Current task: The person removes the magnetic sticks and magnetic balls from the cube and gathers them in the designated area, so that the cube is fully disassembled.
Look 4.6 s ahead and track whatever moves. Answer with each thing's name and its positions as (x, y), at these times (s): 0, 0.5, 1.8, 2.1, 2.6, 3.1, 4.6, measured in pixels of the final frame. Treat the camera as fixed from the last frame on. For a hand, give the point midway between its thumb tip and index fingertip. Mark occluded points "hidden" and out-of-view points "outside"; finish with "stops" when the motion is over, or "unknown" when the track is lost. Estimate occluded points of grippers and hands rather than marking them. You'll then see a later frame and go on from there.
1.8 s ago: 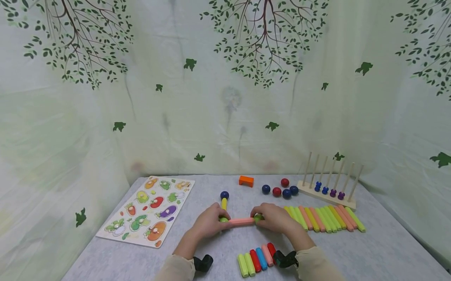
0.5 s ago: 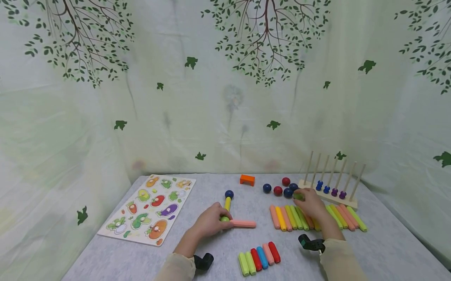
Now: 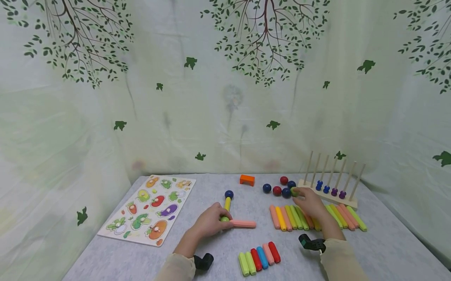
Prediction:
long pink magnetic stick: (243, 223) (243, 223) (245, 224) (253, 217) (266, 212) (269, 214) (269, 219)
dark blue magnetic ball: (229, 194) (229, 194) (232, 195) (232, 195) (232, 195) (232, 195) (246, 200)
right hand: (286, 195) (267, 196) (241, 217) (246, 210) (256, 202) (258, 205) (255, 211)

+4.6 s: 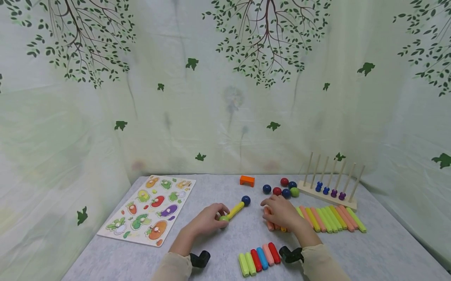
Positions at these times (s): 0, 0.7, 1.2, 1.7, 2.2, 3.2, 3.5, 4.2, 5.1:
dark blue magnetic ball: (246, 201) (252, 210) (258, 219) (256, 217) (262, 209) (297, 197) (290, 200) (283, 199) (273, 190)
long yellow magnetic stick: (235, 210) (238, 217) (240, 220) (238, 219) (238, 223) (238, 223) (238, 223) (238, 223) (239, 219)
right hand: (255, 212) (249, 212) (248, 219) (245, 220) (251, 211) (289, 195) (287, 198) (277, 199) (259, 201)

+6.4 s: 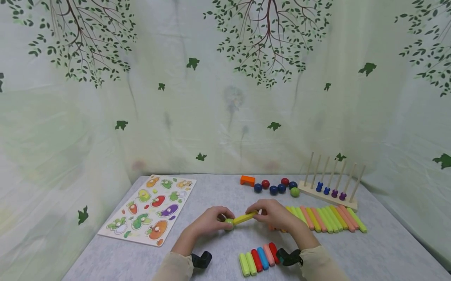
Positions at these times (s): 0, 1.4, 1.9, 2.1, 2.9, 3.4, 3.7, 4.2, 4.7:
long yellow magnetic stick: (244, 218) (263, 215) (265, 217) (265, 217) (266, 224) stops
green magnetic ball: (229, 222) (230, 223) (230, 223) (230, 223) (230, 219) (237, 207) (246, 201) (259, 193) (269, 194)
left hand: (228, 223) (227, 222) (228, 222) (228, 222) (227, 220) (233, 206) (242, 200) (251, 194) (251, 187)
right hand: (243, 215) (252, 204) (251, 209) (252, 210) (254, 219) stops

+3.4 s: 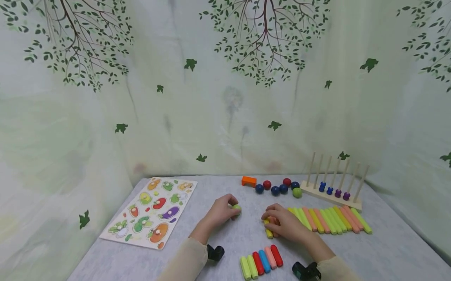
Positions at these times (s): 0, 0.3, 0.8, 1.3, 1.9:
green magnetic ball: (237, 208) (246, 203) (260, 194) (269, 195) (269, 195)
left hand: (234, 208) (243, 201) (252, 195) (252, 188) (250, 153)

